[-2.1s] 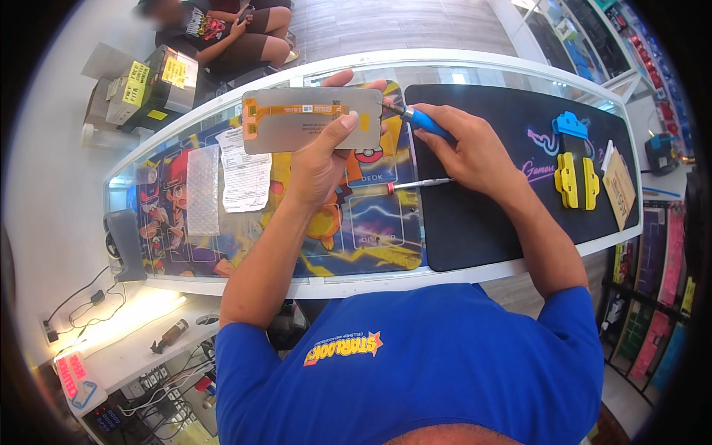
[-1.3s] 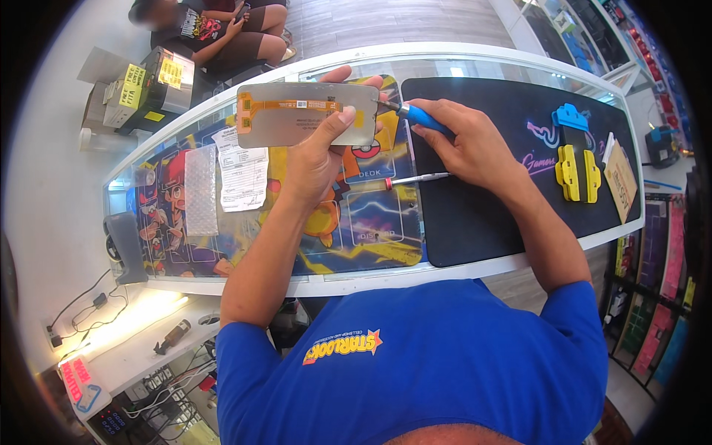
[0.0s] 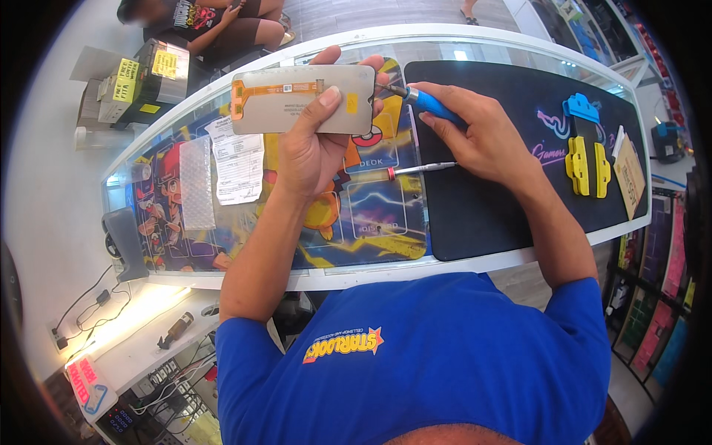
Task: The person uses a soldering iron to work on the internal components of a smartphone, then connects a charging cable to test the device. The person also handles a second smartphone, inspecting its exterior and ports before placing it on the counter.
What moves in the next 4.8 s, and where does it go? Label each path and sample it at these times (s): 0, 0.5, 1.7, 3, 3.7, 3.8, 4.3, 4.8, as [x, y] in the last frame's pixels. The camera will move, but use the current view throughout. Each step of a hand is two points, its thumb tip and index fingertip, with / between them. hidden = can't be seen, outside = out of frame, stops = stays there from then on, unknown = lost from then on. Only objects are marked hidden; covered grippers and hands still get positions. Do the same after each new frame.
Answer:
phone display panel with orange flex cable: [303, 99] [304, 100] [308, 99] [313, 100] [318, 107] [317, 107] [316, 105] [310, 101]
left hand: [335, 88]/[338, 49] [339, 91]/[339, 48] [342, 91]/[345, 53] [337, 91]/[348, 51] [338, 98]/[353, 56] [338, 98]/[353, 56] [338, 97]/[354, 55] [327, 100]/[338, 63]
right hand: [431, 120]/[416, 88] [433, 117]/[418, 86] [440, 118]/[423, 91] [428, 119]/[419, 94] [426, 128]/[415, 102] stops

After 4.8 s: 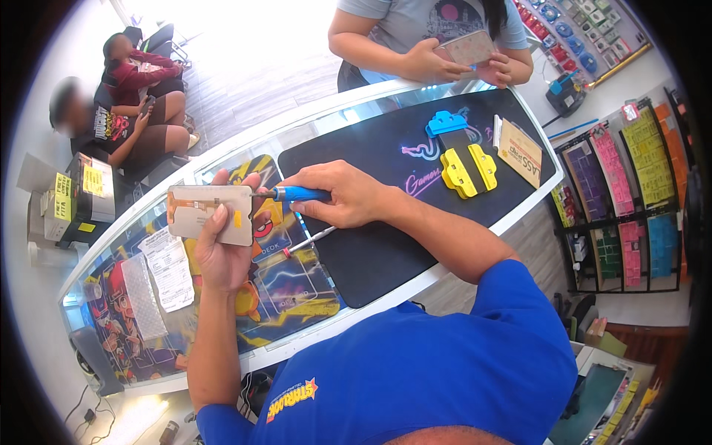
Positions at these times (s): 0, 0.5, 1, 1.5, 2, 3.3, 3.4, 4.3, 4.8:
phone display panel with orange flex cable: [209, 214] [213, 216] [213, 214] [212, 214] [212, 216] [215, 217] [216, 217] [222, 213] [226, 209]
blue soldering iron tool: [305, 194] [310, 189] [309, 188] [307, 188] [309, 196] [309, 206] [308, 207] [302, 211] [309, 209]
left hand: [219, 211]/[223, 175] [224, 209]/[231, 169] [223, 207]/[230, 167] [224, 208]/[231, 168] [220, 218]/[233, 172] [224, 231]/[235, 189] [225, 231]/[235, 188] [221, 211]/[231, 189] [227, 210]/[240, 186]
right hand: [302, 211]/[284, 191] [302, 204]/[289, 187] [300, 204]/[288, 185] [300, 205]/[286, 187] [301, 213]/[285, 191] [302, 224]/[284, 204] stops

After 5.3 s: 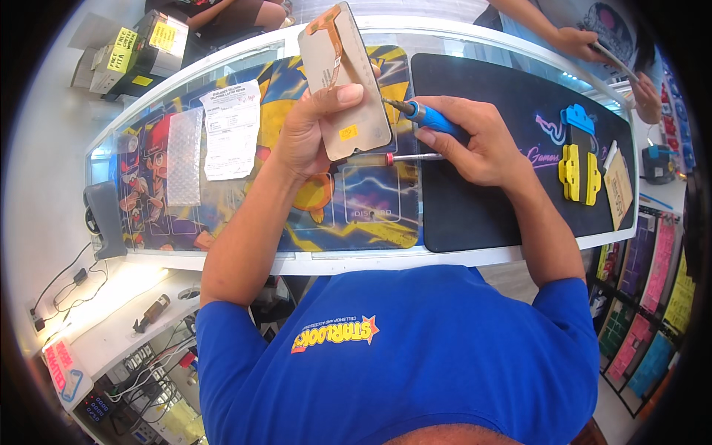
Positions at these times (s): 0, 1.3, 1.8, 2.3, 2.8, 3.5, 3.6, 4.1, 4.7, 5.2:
phone display panel with orange flex cable: [344, 82] [350, 87] [348, 86] [342, 78] [321, 104] [338, 100] stops
blue soldering iron tool: [439, 122] [442, 135] [438, 141] [453, 129] [440, 90] [420, 131] [417, 137] [447, 127] [436, 134] [444, 143]
left hand: [352, 83]/[367, 68] [353, 94]/[374, 78] [349, 91]/[373, 77] [347, 84]/[358, 74] [310, 119]/[298, 100] [370, 133]/[352, 132] [372, 138]/[353, 138] [346, 119]/[336, 126] [380, 135]/[371, 131] [379, 138]/[367, 134]
right hand: [425, 135]/[411, 106] [428, 152]/[409, 122] [429, 161]/[403, 130] [433, 149]/[419, 112] [434, 105]/[431, 87] [406, 153]/[395, 121] [402, 156]/[389, 127] [424, 136]/[410, 106] [415, 145]/[399, 113] [402, 152]/[396, 130]

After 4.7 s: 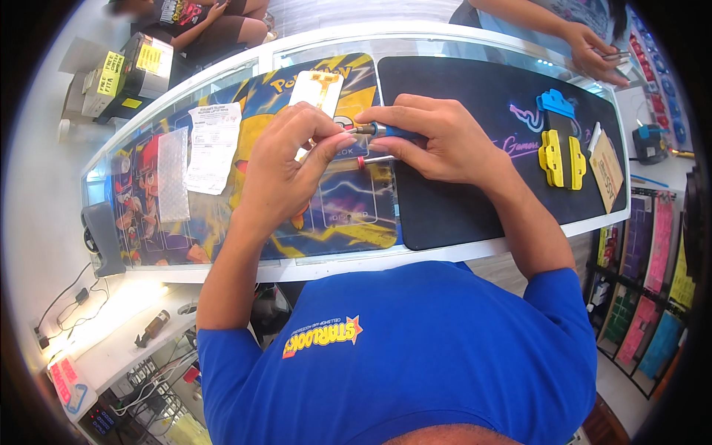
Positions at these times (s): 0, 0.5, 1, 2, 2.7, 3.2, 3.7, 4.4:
blue soldering iron tool: [400, 133] [412, 142] [427, 128] [440, 149] [414, 224] [468, 203] [440, 248] [384, 207]
left hand: [345, 140]/[338, 138] [348, 143]/[337, 141] [338, 128]/[329, 141] [338, 170]/[329, 178] [332, 232]/[325, 236] [349, 249]/[337, 246] [343, 312]/[335, 305] [289, 216]/[287, 202]
right hand: [381, 146]/[363, 117] [369, 155]/[362, 134] [369, 145]/[372, 129] [363, 186]/[378, 170] [367, 258]/[368, 237] [359, 269]/[367, 246] [366, 325]/[374, 308] [335, 234]/[347, 222]

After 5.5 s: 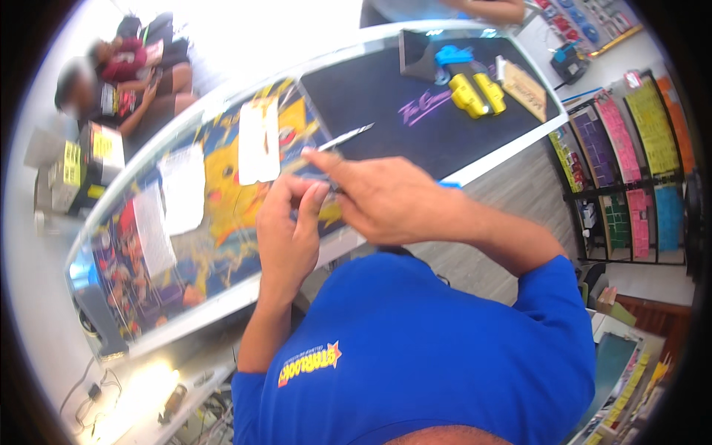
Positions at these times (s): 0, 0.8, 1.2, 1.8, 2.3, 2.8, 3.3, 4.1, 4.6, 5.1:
blue soldering iron tool: [395, 187] [436, 118] [436, 118] [436, 118] [436, 118] [436, 118] [436, 118] hidden hidden hidden
gold smartphone with black screen: [418, 55] [405, 45] [399, 45] [396, 41] [303, 277] [276, 388] outside outside outside outside
black charging cable: hidden hidden hidden hidden hidden hidden hidden [265, 421] [293, 350] [302, 317]
left hand: [322, 188]/[316, 195] [411, 55]/[374, 48] [409, 57]/[370, 48] [397, 34]/[381, 36] [258, 255]/[271, 212] [248, 392]/[226, 367] outside/[291, 440] outside outside outside
right hand: [341, 201]/[316, 153] [392, 152]/[381, 127] [420, 162]/[412, 136] [423, 157]/[416, 137] [433, 159]/[422, 143] [405, 144]/[391, 130] [256, 420]/[251, 416] [261, 429]/[263, 425] [297, 342]/[298, 342] [307, 304]/[303, 303]

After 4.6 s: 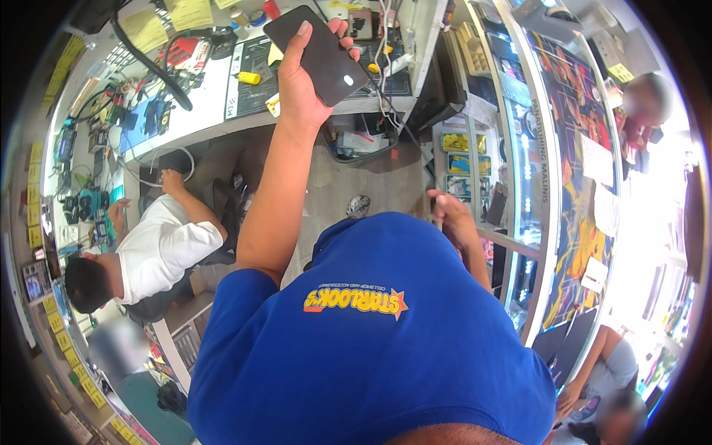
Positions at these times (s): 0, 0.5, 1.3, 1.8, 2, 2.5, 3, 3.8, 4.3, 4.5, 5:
gold smartphone with black screen: [317, 56] [287, 44] [313, 81] [310, 77] [309, 70] [305, 58] [302, 74] [295, 83] [299, 77] [304, 82] [283, 76]
black charging cable: [427, 184] [462, 219] [397, 116] [390, 118] [392, 118] [389, 108] [387, 117] [381, 126] [385, 116] [391, 122] [396, 108]
left hand: [304, 28]/[339, 26] [259, 24]/[289, 14] [262, 55]/[318, 42] [242, 48]/[304, 22] [247, 47]/[310, 15] [256, 40]/[306, 10] [241, 68]/[294, 25] [240, 75]/[290, 29] [247, 71]/[295, 27] [255, 72]/[302, 29] [223, 77]/[274, 28]
right hand: [439, 197]/[430, 193] [478, 236]/[475, 229] [407, 132]/[407, 116] [384, 129]/[388, 112] [388, 130]/[394, 119] [383, 120]/[387, 109] [389, 133]/[396, 125] [380, 139]/[387, 128] [389, 130]/[393, 123] [394, 131]/[397, 127] [398, 133]/[409, 101]

